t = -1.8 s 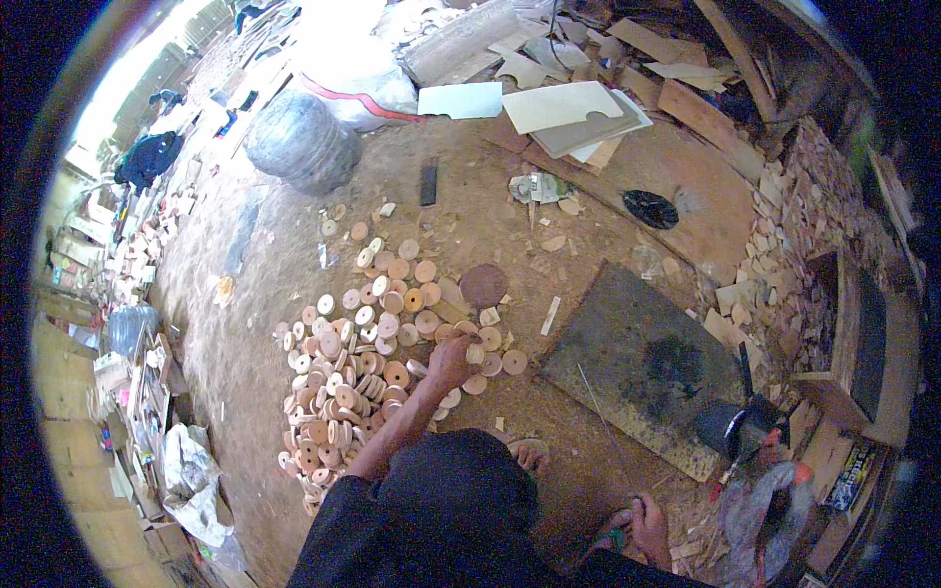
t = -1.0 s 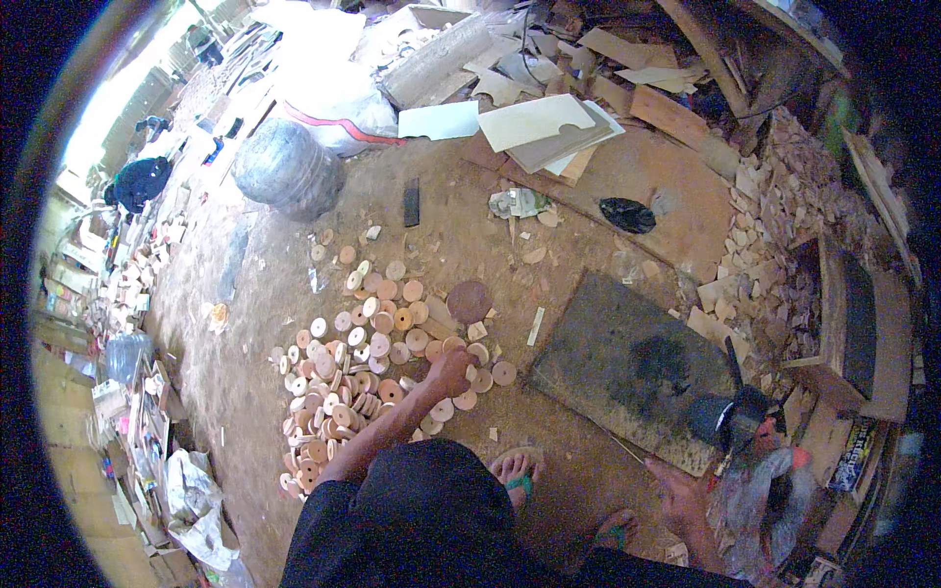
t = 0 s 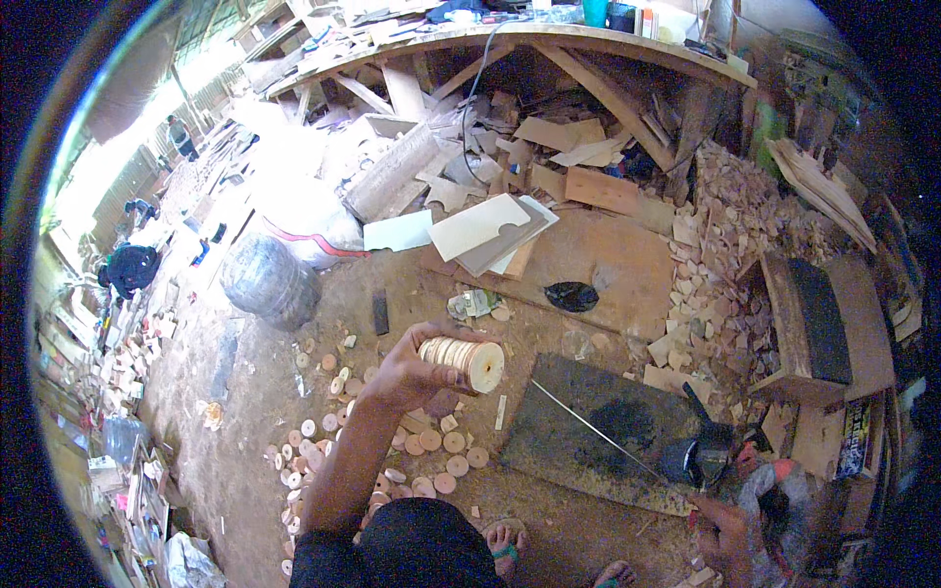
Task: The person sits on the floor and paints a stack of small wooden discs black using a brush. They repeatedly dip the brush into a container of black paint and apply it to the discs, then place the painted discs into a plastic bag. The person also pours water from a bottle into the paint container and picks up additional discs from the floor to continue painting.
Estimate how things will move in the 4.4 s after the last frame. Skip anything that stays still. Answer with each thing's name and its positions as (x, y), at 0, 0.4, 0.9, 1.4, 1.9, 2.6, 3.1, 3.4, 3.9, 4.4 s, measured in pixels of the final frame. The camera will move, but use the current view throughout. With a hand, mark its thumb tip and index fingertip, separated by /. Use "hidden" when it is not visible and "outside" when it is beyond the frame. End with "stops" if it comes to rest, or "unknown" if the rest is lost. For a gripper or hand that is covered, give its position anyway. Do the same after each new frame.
long thin metal rod: (603, 438) (593, 437) (592, 437) (598, 452) (606, 438) (575, 359) (528, 287) (537, 274) (573, 277) (543, 276)
stack of wooden discs: (463, 363) (476, 361) (479, 362) (514, 392) (546, 388) (600, 396) (617, 479) (647, 559) (642, 540) (641, 540)
left hand: (457, 375)/(475, 337) (464, 380)/(492, 335) (487, 392)/(505, 348) (515, 426)/(539, 371) (511, 328)/(549, 311) (569, 321)/(590, 315) (434, 109)/(484, 141) (407, 252)/(423, 254) (396, 436)/(382, 412) (397, 443)/(384, 419)
right hand: (703, 528)/(692, 499) (698, 526)/(689, 496) (694, 524)/(686, 494) (691, 525)/(676, 497) (686, 515)/(677, 492) (651, 494)/(644, 475) (621, 392)/(611, 347) (584, 407)/(572, 392) (612, 428)/(602, 425) (600, 432)/(591, 431)

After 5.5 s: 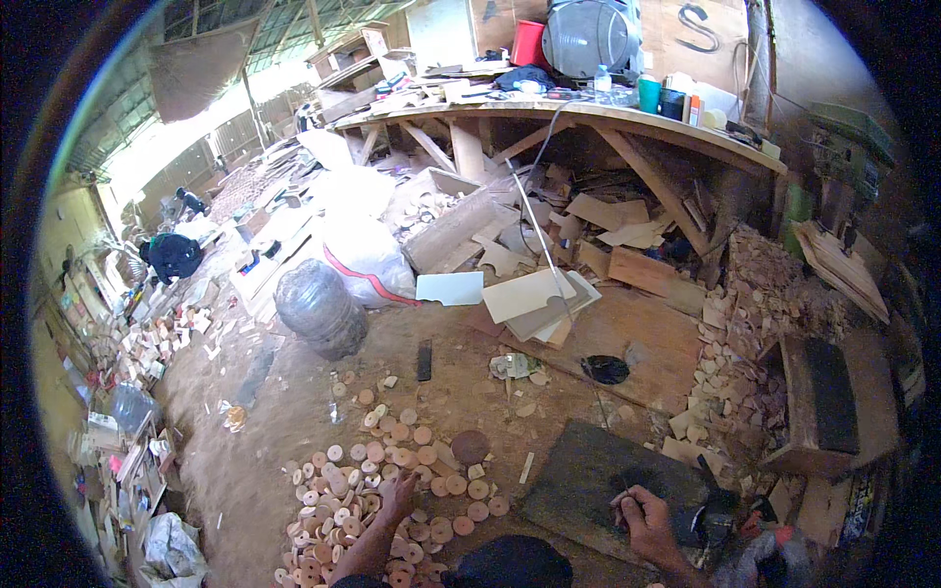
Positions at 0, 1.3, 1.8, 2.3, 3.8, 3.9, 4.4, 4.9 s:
long thin metal rod: (573, 326) (591, 330) (590, 324) (594, 324) (586, 327) (581, 327) (577, 328) (584, 327)
left hand: (414, 500)/(415, 473) (412, 498)/(406, 476) (416, 510)/(414, 490) (407, 494)/(405, 482) (447, 514)/(446, 500) (445, 513)/(444, 501) (459, 536)/(466, 515) (469, 528)/(474, 509)

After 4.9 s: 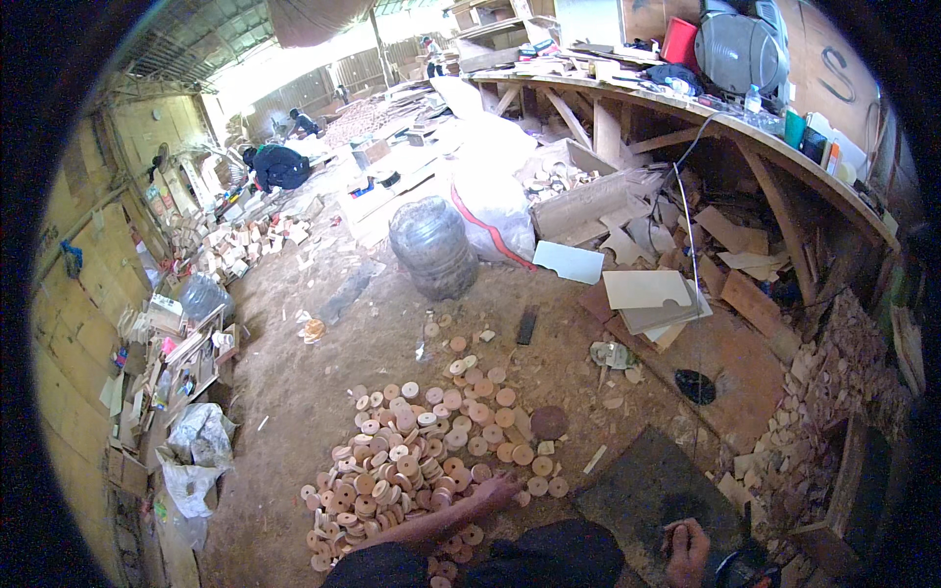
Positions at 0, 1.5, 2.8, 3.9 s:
long thin metal rod: (700, 338) (700, 351) (586, 446) (609, 418)
stack of wooden discs: hidden (525, 493) (481, 284) (580, 298)
left hand: (513, 500)/(525, 483) (520, 501)/(528, 489) (465, 290)/(487, 254) (574, 245)/(602, 260)
right hand: (676, 525)/(666, 534) (688, 524)/(676, 532) (657, 569)/(655, 562) (658, 569)/(655, 560)

